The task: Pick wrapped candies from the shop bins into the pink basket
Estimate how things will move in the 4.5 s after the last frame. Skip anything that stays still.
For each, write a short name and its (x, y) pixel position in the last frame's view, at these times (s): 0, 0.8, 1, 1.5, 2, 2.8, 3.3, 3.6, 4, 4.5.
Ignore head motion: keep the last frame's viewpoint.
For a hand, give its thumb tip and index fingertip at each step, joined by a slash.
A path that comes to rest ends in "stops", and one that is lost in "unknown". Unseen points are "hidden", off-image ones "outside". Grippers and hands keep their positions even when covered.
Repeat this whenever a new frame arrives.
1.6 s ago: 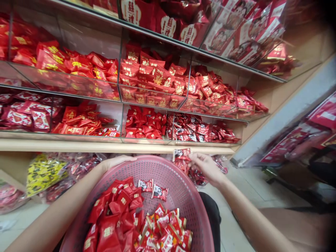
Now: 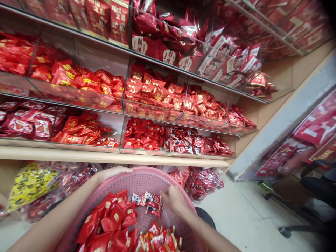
pink plastic basket: (131, 216) (136, 211) (135, 211) (136, 212) (136, 216) (133, 223) (133, 218) stops
red candy with cartoon couple: hidden hidden hidden (178, 146) (184, 148) (139, 192) (136, 194) stops
right hand: (163, 192)/(166, 199) (174, 146)/(169, 141) (174, 147)/(171, 143) (180, 146)/(179, 148) (187, 150)/(183, 151) (148, 191)/(148, 200) (147, 192)/(148, 201) (161, 174)/(160, 179) (192, 151)/(193, 154) (190, 148)/(194, 154)

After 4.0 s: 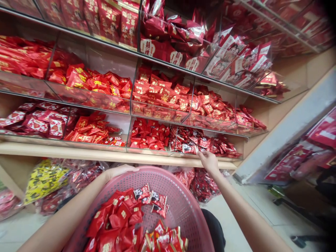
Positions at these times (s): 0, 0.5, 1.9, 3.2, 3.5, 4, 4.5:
red candy with cartoon couple: (190, 148) (189, 148) (157, 192) stops
red candy with cartoon couple: hidden hidden hidden hidden (192, 144) (198, 148) (199, 149)
right hand: (198, 151)/(199, 155) (196, 149)/(200, 155) (163, 191)/(167, 197) (196, 142)/(198, 144) (193, 142)/(196, 141) (201, 147)/(204, 148) (202, 151)/(208, 154)

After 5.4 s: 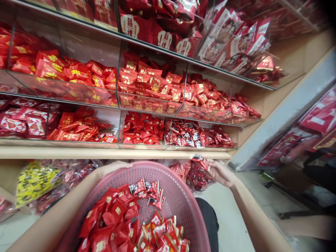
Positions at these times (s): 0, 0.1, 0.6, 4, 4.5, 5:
pink plastic basket: (135, 211) (136, 211) (136, 214) (127, 216) (133, 214) (136, 215)
red candy with cartoon couple: (201, 162) (201, 167) (158, 184) (149, 187) stops
left hand: (132, 165)/(137, 169) (132, 165)/(137, 169) (132, 168)/(137, 169) (116, 180)/(126, 172) (123, 178)/(132, 171) unknown
right hand: (206, 162)/(208, 163) (204, 166)/(206, 167) (162, 183)/(165, 184) unknown

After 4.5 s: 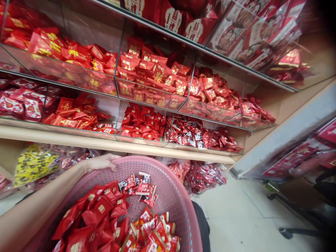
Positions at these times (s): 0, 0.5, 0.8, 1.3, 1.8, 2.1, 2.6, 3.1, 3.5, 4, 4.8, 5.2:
pink plastic basket: (122, 210) (125, 211) (127, 212) (128, 213) (127, 214) (127, 214) (128, 215) (127, 215) (127, 212) (131, 199) (131, 190) (132, 193)
red candy with cartoon couple: hidden (194, 194) (162, 184) (156, 185) (152, 187) (152, 188) (151, 189) (150, 188) (149, 189) (158, 192) stops

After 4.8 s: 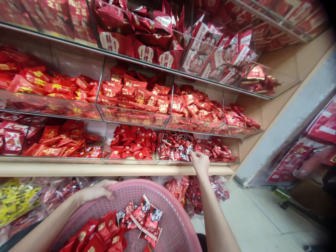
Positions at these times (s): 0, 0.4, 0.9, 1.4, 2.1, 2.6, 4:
pink plastic basket: (121, 224) (120, 228) (122, 232) (122, 234) (121, 248) (121, 249) (121, 241)
red candy with cartoon couple: (188, 152) (190, 151) (194, 155) (194, 157) (191, 155) (128, 206) (127, 211)
left hand: (113, 199)/(125, 190) (112, 201)/(125, 192) (114, 200)/(125, 193) (114, 200)/(123, 194) (114, 202)/(123, 194) (112, 203)/(121, 196) (111, 202)/(121, 196)
right hand: (191, 150)/(191, 157) (194, 149)/(193, 154) (200, 153)/(199, 156) (201, 154)/(202, 160) (199, 155)/(197, 157) (138, 201)/(141, 204) (176, 152)/(187, 145)

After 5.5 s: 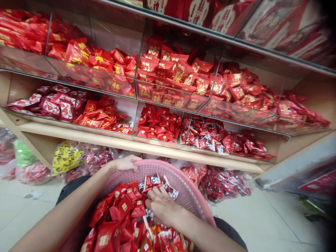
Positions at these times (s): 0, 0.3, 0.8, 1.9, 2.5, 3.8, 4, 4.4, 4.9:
pink plastic basket: (146, 211) (144, 205) (143, 204) (143, 204) (146, 213) (144, 214) (144, 213) (142, 206) (141, 209)
red candy with cartoon couple: hidden (217, 146) (217, 146) (218, 146) (195, 152) (151, 205) (153, 208) stops
right hand: (153, 218)/(149, 208) (162, 179)/(160, 174) (223, 150)/(222, 156) (226, 149)/(227, 148) (202, 160)/(197, 159) (155, 208)/(162, 219) (156, 205)/(165, 219) (198, 149)/(198, 152) (210, 145)/(213, 145)

